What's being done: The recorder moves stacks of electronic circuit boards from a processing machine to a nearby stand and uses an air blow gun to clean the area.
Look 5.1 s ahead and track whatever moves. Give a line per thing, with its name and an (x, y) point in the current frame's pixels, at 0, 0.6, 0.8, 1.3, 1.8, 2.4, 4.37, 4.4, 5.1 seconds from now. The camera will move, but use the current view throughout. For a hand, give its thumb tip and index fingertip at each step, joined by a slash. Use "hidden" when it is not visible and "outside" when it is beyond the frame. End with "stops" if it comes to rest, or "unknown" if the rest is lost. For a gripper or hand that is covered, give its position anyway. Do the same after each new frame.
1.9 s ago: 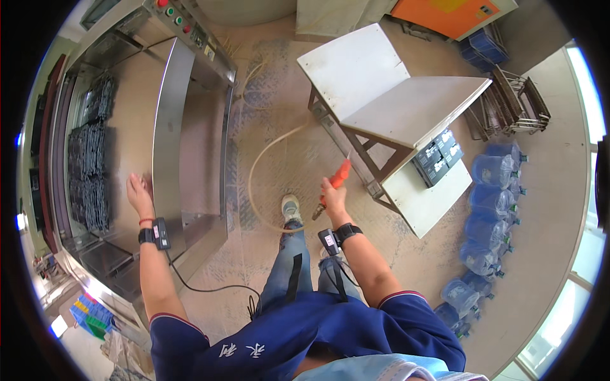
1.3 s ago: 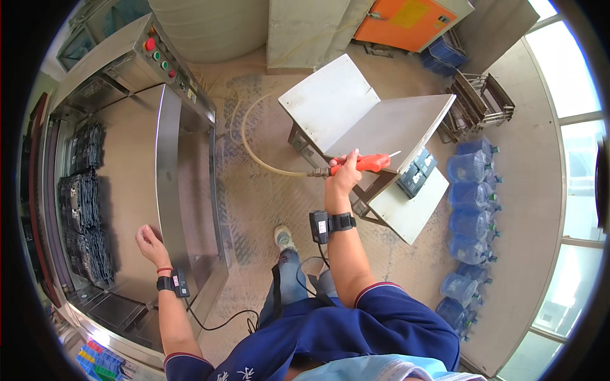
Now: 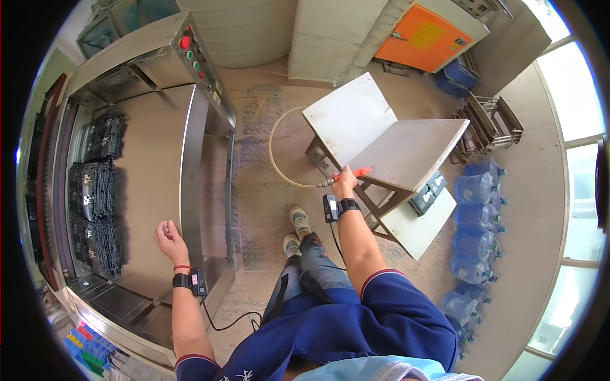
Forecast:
orange air blow gun: (356, 173) (319, 139) (347, 137) (279, 194) (228, 118) (236, 184) (89, 84) (93, 79) (238, 56)
left hand: (171, 222)/(165, 222) (171, 224)/(165, 225) (172, 225)/(165, 226) (179, 223)/(170, 225) (176, 223)/(169, 225) (177, 218)/(171, 222) (182, 219)/(173, 222) (182, 219)/(173, 222) (186, 223)/(176, 225)
right hand: (350, 163)/(347, 168) (309, 145)/(311, 148) (335, 136)/(335, 139) (284, 199)/(278, 188) (225, 131)/(236, 129) (245, 182)/(240, 180) (93, 100)/(99, 99) (97, 90)/(103, 90) (235, 70)/(248, 65)

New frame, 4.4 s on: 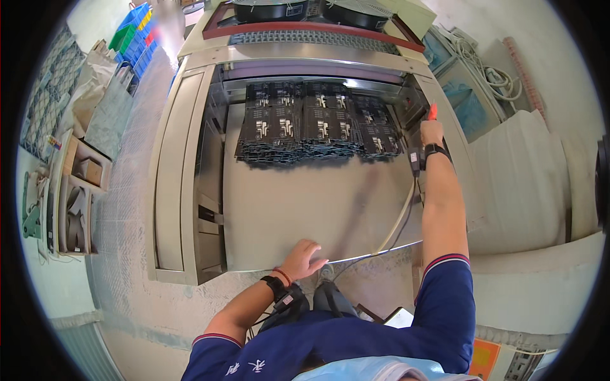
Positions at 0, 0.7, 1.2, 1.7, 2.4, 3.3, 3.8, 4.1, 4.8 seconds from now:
orange air blow gun: (433, 114) (451, 270) (475, 156) (290, 58) (348, 270) (365, 253) (418, 289) (466, 332) (372, 276)
left hand: (326, 261)/(320, 249) (321, 262)/(317, 250) (322, 261)/(316, 250) (328, 258)/(320, 244) (328, 257)/(322, 244) (307, 230)/(303, 223) (302, 228)/(301, 224) (302, 214)/(301, 216) (287, 213)/(286, 214)
right hand: (423, 122)/(421, 128) (442, 272)/(445, 277) (476, 164)/(478, 167) (299, 68)/(304, 63) (366, 268)/(361, 262) (367, 262)/(371, 257) (411, 295)/(416, 291) (457, 329)/(463, 328) (377, 279)/(378, 274)

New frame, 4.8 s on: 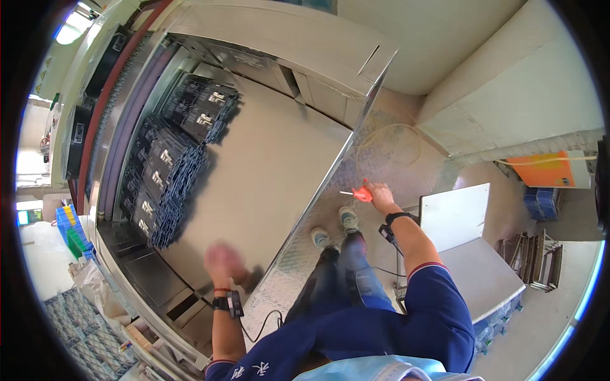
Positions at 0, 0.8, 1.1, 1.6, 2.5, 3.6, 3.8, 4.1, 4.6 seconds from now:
thin stack of black circuit boards: (203, 108) (203, 108) (203, 108) (203, 108) (203, 108) (201, 109) (199, 109) (212, 110) (220, 116)
left hand: (218, 247)/(221, 246) (230, 260)/(227, 258) (233, 261)/(229, 258) (234, 253)/(233, 251) (236, 234)/(238, 234) (228, 238)/(234, 241) stops
right hand: (370, 193)/(366, 187) (344, 175)/(345, 174) (346, 177)/(347, 176) (354, 212)/(355, 214) (261, 168)/(262, 161) (240, 106)/(251, 102) (200, 96)/(209, 85) (188, 92)/(197, 79) (191, 95)/(203, 86)

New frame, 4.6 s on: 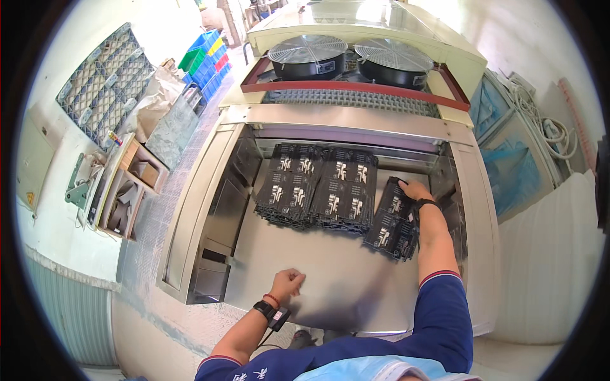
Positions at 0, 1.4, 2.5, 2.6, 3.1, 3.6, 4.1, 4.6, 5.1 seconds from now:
thin stack of black circuit boards: (395, 220) (349, 323) (332, 308) (331, 309) (329, 308) (333, 308) (334, 312) outside outside
left hand: (304, 277)/(303, 282) (343, 291)/(342, 281) (297, 279)/(302, 271) (296, 280)/(302, 270) (298, 282)/(304, 263) (307, 299)/(303, 277) (310, 292)/(310, 276) (317, 369)/(322, 359) outside
right hand: (400, 182)/(408, 184) (366, 339)/(372, 329) (354, 323)/(368, 307) (352, 327)/(373, 305) (375, 313)/(372, 301) (354, 332)/(368, 312) (353, 331)/(362, 318) outside outside

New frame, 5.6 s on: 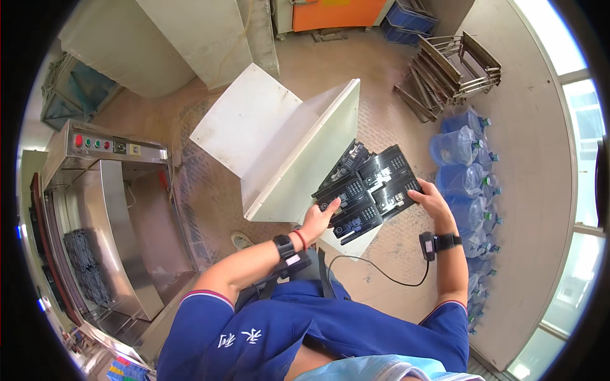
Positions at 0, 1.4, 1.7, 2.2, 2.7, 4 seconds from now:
thin stack of black circuit boards: (368, 194) (328, 192) (328, 192) hidden hidden hidden
thick stack of black circuit boards: (79, 250) (79, 250) (79, 250) (79, 250) (79, 250) (95, 235)
left hand: (339, 201)/(336, 207) (308, 208)/(316, 207) (168, 217)/(179, 212) (121, 273)/(125, 269) (124, 277)/(132, 270) (113, 273)/(120, 263)
right hand: (407, 192)/(404, 185) (375, 204)/(369, 201) (281, 246)/(272, 234) (126, 264)/(129, 257) (71, 224)/(76, 224) (75, 215)/(79, 213)

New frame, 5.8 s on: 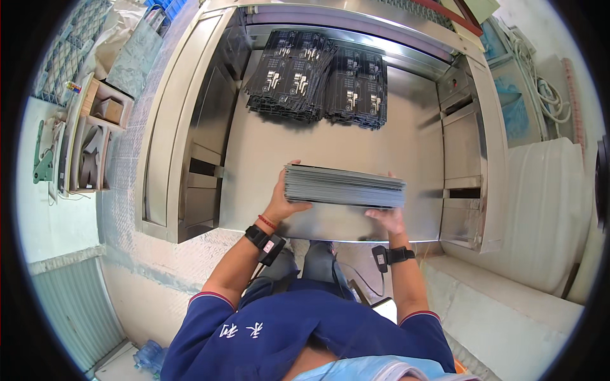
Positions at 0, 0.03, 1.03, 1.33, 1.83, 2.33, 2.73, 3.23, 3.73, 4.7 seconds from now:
thick stack of black circuit boards: (344, 187) (344, 188) (342, 198) (345, 190) (329, 291) (319, 365) outside outside outside outside
left hand: (312, 208)/(302, 166) (314, 209)/(302, 166) (314, 204)/(302, 180) (309, 179)/(304, 179) (308, 267)/(300, 254) (311, 343)/(315, 330) outside (303, 380)/(300, 378) (311, 372)/(307, 368) (318, 368)/(316, 362)
right hand: (365, 214)/(383, 180) (364, 214)/(386, 177) (368, 206)/(381, 188) (364, 208)/(372, 193) (341, 307)/(347, 296) (309, 364)/(325, 357) outside outside outside outside

